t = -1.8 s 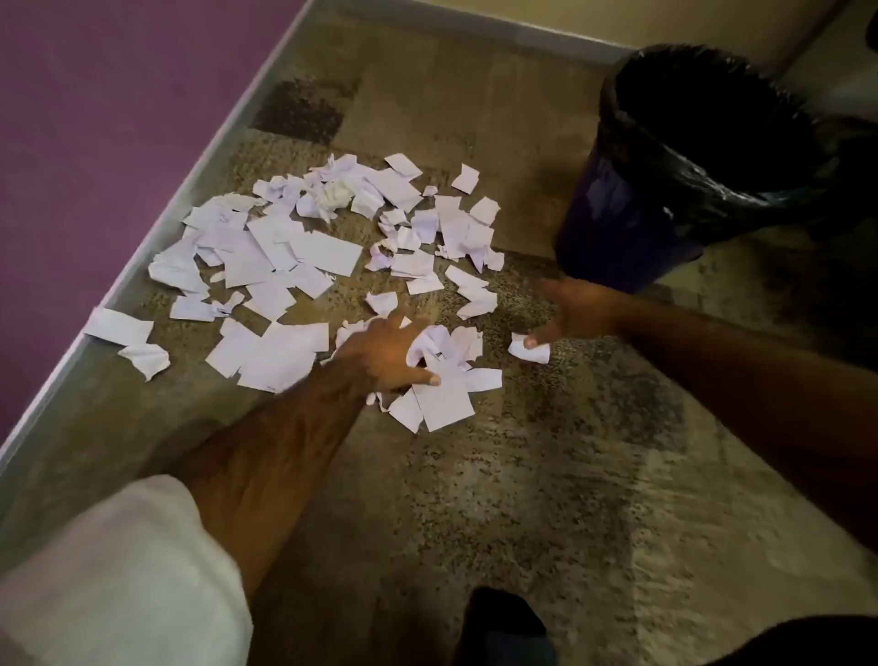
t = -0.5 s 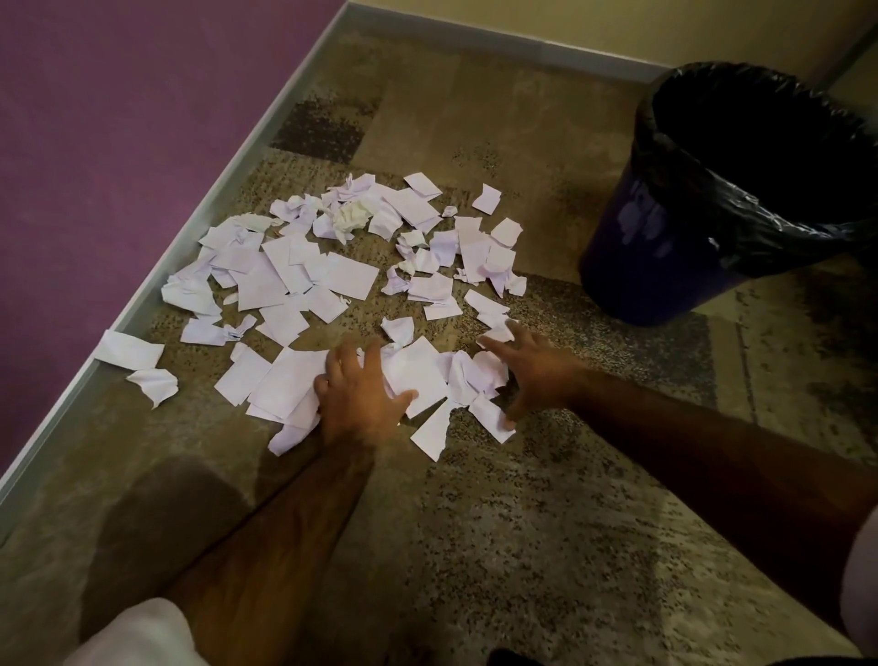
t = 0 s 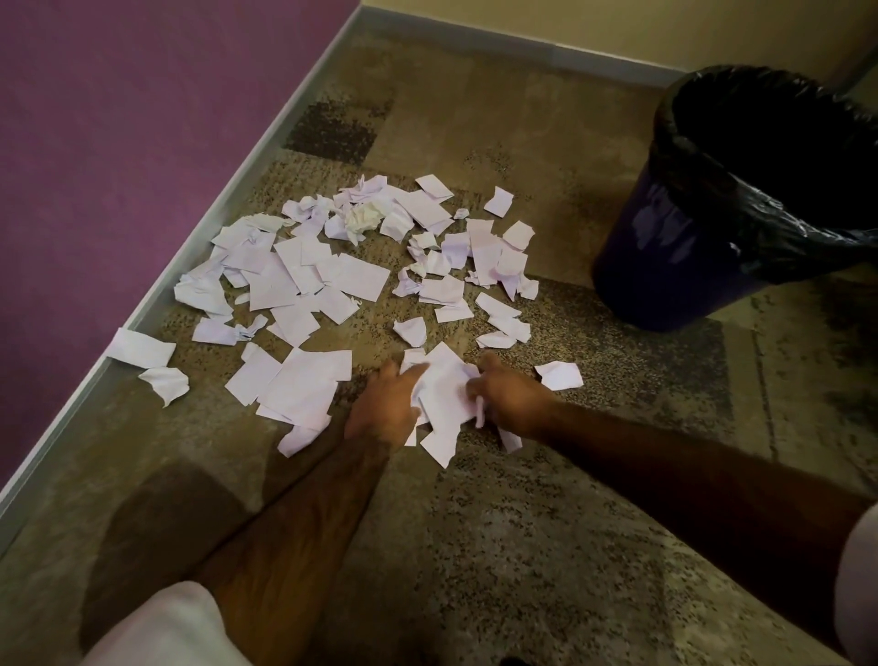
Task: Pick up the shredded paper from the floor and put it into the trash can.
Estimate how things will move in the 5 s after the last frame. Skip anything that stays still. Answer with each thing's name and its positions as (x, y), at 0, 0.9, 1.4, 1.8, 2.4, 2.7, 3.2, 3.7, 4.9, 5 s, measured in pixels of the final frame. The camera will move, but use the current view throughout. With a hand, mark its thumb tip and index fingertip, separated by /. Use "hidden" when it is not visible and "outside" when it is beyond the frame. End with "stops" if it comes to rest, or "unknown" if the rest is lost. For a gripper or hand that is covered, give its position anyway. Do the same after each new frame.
bunch of white paper scraps: (444, 391) (575, 187) (811, 134) hidden hidden hidden hidden hidden hidden hidden
bunch of white paper scraps: hidden (509, 366) (509, 366) (509, 366) (509, 366) (476, 357) (476, 345) (460, 351) (837, 116) (812, 156)
left hand: (419, 408)/(426, 365) (600, 164)/(614, 156) (863, 85)/(832, 102) (635, 205)/(625, 207) (457, 431)/(446, 416) (413, 381)/(399, 361) (442, 377)/(427, 290) (462, 360)/(455, 335) (778, 116)/(774, 100) (789, 123)/(769, 101)
right hand: (488, 407)/(470, 395) (685, 258)/(689, 248) (862, 134)/(855, 129) (787, 135)/(771, 126) (542, 420)/(572, 354) (487, 391)/(508, 347) (506, 394)/(494, 292) (466, 389)/(458, 330) (877, 149)/outside (849, 151)/outside

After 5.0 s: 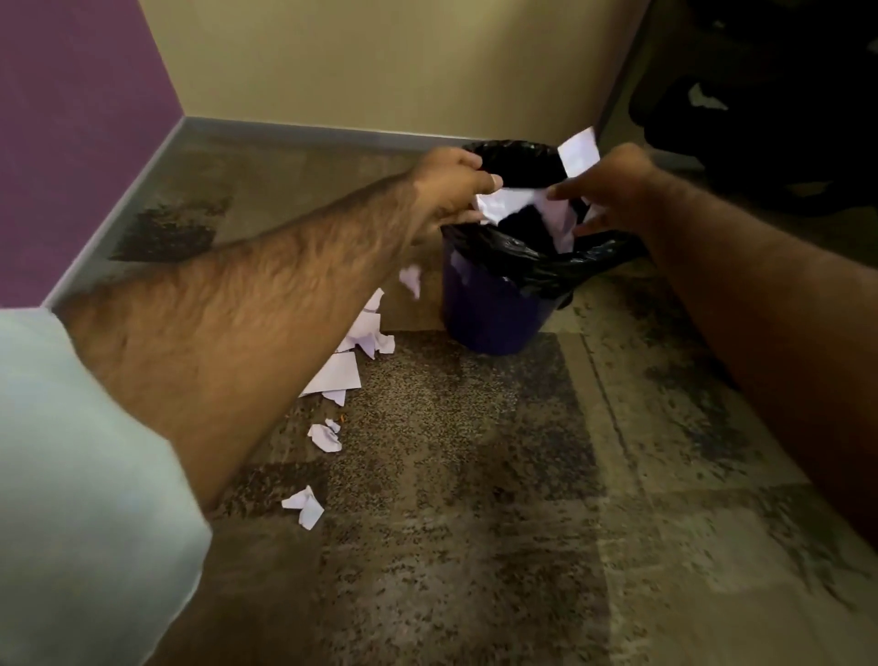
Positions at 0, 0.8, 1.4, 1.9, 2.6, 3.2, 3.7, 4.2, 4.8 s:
bunch of white paper scraps: (137, 510) (137, 510) (233, 496) (237, 482) (255, 457) (333, 301) hidden hidden hidden
small crumpled paper scrap: (305, 505) (305, 505) (305, 505) (305, 505) (305, 505) (305, 505) (304, 502) (218, 476) (140, 440)
left hand: (498, 186)/(486, 171) (66, 504)/(3, 534) (255, 448)/(247, 438) (271, 520)/(187, 468) (244, 457)/(251, 438) (275, 340)/(274, 331) (327, 512)/(298, 471) (222, 474)/(214, 469) (134, 448)/(132, 437)
right hand: (548, 199)/(571, 191) (364, 360)/(375, 325) (303, 438)/(294, 366) (332, 487)/(288, 400) (259, 484)/(243, 430) (354, 291)/(341, 277) unknown

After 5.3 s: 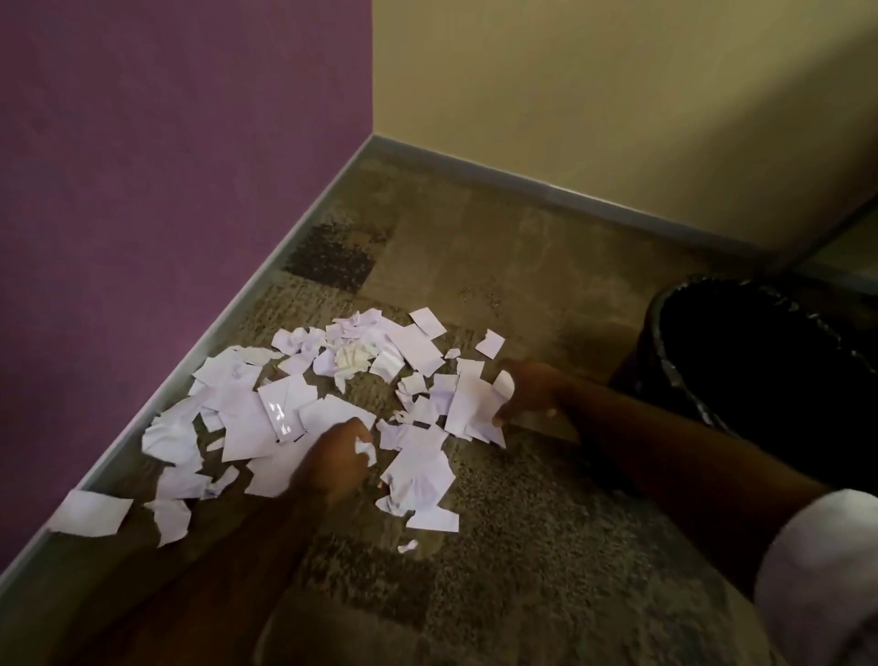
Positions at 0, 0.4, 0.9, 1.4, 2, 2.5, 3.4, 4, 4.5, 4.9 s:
bunch of white paper scraps: (436, 439) (439, 442) (423, 451) (431, 446) (756, 344) hidden hidden hidden hidden hidden
bunch of white paper scraps: (305, 408) (305, 408) (305, 408) (305, 408) (305, 408) (305, 408) (290, 406) (304, 418) (372, 356) (610, 315)
left hand: (366, 452)/(368, 438) (443, 494)/(411, 435) (439, 522)/(442, 481) (405, 460)/(398, 439) (739, 338)/(749, 352) (671, 329)/(670, 336) (249, 434)/(183, 409) (305, 428)/(298, 426) (347, 357)/(337, 342) (594, 317)/(575, 308)
right hand: (496, 424)/(497, 370) (481, 440)/(494, 379) (445, 470)/(420, 423) (474, 459)/(466, 447) (798, 404)/(817, 388) (814, 370)/(823, 363) (353, 409)/(363, 333) (319, 440)/(313, 403) (421, 387)/(431, 357) (658, 358)/(660, 340)

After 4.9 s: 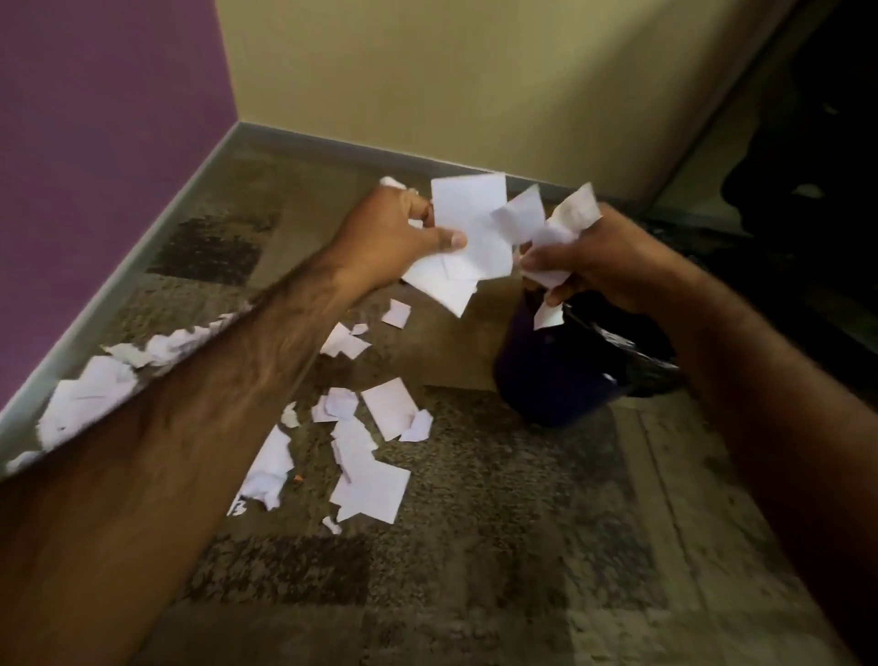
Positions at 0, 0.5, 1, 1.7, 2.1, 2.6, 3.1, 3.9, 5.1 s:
bunch of white paper scraps: (483, 239) (653, 290) hidden hidden hidden hidden hidden hidden hidden
bunch of white paper scraps: (268, 467) hidden hidden (265, 456) (270, 446) (279, 444) (274, 456) (542, 234) hidden
bunch of white paper scraps: hidden hidden hidden hidden hidden (370, 494) (370, 494) (370, 494) (343, 486)
left hand: (464, 237)/(448, 234) (628, 269)/(625, 214) (470, 271)/(468, 242) (192, 468)/(132, 473) (267, 470)/(214, 408) (258, 470)/(236, 435) (243, 474)/(226, 445) (532, 253)/(533, 239) (286, 521)/(200, 477)
right hand: (529, 269)/(531, 255) (670, 291)/(678, 271) (516, 240)/(516, 231) (347, 464)/(361, 387) (290, 494)/(264, 397) (322, 461)/(268, 384) (311, 449)/(288, 436) (588, 257)/(569, 249) (366, 509)/(343, 407)

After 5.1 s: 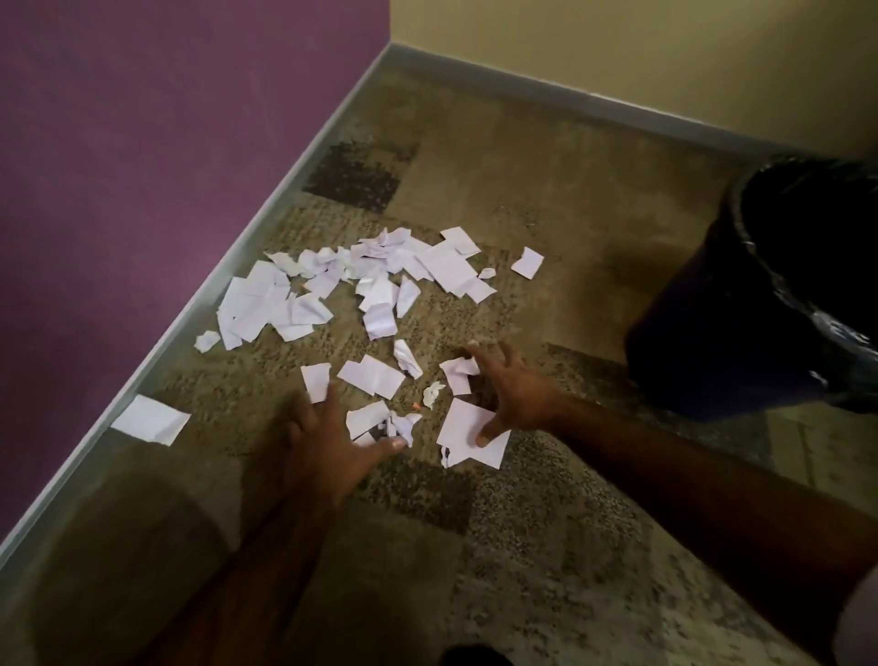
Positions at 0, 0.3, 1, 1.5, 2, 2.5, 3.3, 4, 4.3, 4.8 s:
bunch of white paper scraps: (453, 423) (439, 419) (466, 424) (664, 254) (863, 310) hidden hidden hidden hidden hidden
small bunch of white paper scraps: hidden hidden hidden (474, 450) (474, 450) (474, 450) (466, 436) (466, 434) (466, 434) (468, 427)
left hand: (406, 441)/(337, 384) (417, 453)/(406, 386) (391, 420)/(408, 413) (630, 228)/(646, 216) (848, 224)/(871, 206) (366, 389)/(349, 359) (445, 453)/(448, 436) (375, 383)/(383, 348) (389, 387)/(413, 333) (392, 387)/(399, 376)
right hand: (478, 450)/(467, 348) (465, 449)/(426, 366) (479, 422)/(464, 418) (700, 226)/(700, 247) outside (493, 393)/(484, 359) (472, 452)/(447, 415) (476, 450)/(453, 400) (476, 450)/(462, 392) (483, 439)/(459, 403)

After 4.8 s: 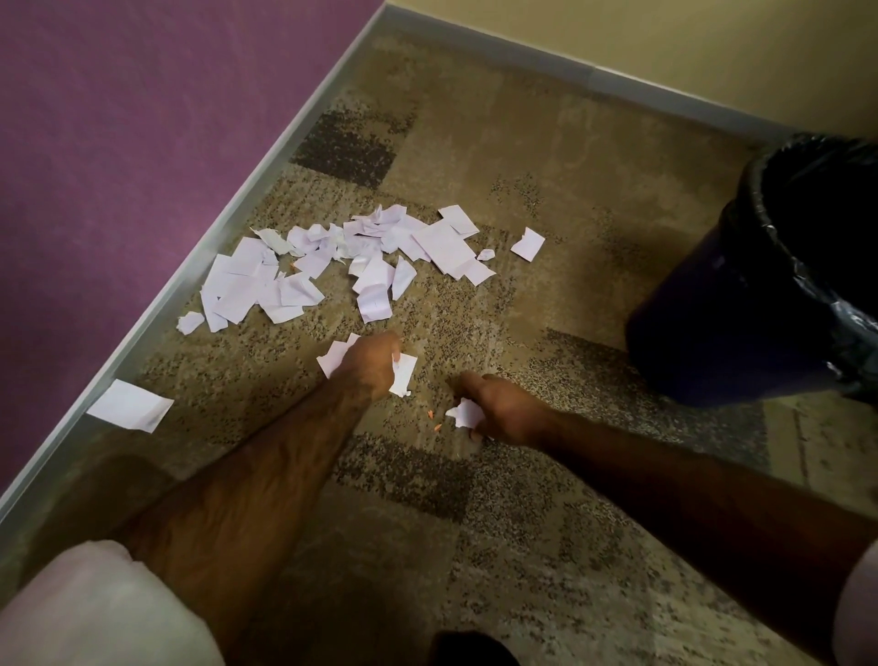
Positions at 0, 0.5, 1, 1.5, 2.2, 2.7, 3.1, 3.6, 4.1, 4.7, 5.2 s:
small bunch of white paper scraps: (368, 357) (363, 348) (357, 341) (371, 348) outside hidden hidden hidden hidden hidden hidden
small bunch of white paper scraps: (465, 413) (471, 412) (471, 415) (470, 417) outside hidden hidden hidden hidden hidden hidden
left hand: (387, 372)/(395, 361) (369, 375)/(364, 350) (372, 375)/(354, 304) (365, 359)/(357, 342) outside (845, 187)/(829, 200) (395, 390)/(391, 373) (441, 437)/(433, 407) (440, 430)/(434, 426) (411, 404)/(417, 408) (426, 428)/(428, 417)
right hand: (481, 426)/(456, 390) (484, 428)/(460, 386) (481, 421)/(458, 397) (477, 420)/(463, 407) outside outside (516, 432)/(519, 428) (497, 429)/(482, 422) (489, 424)/(471, 418) (527, 434)/(529, 426) (501, 432)/(495, 432)

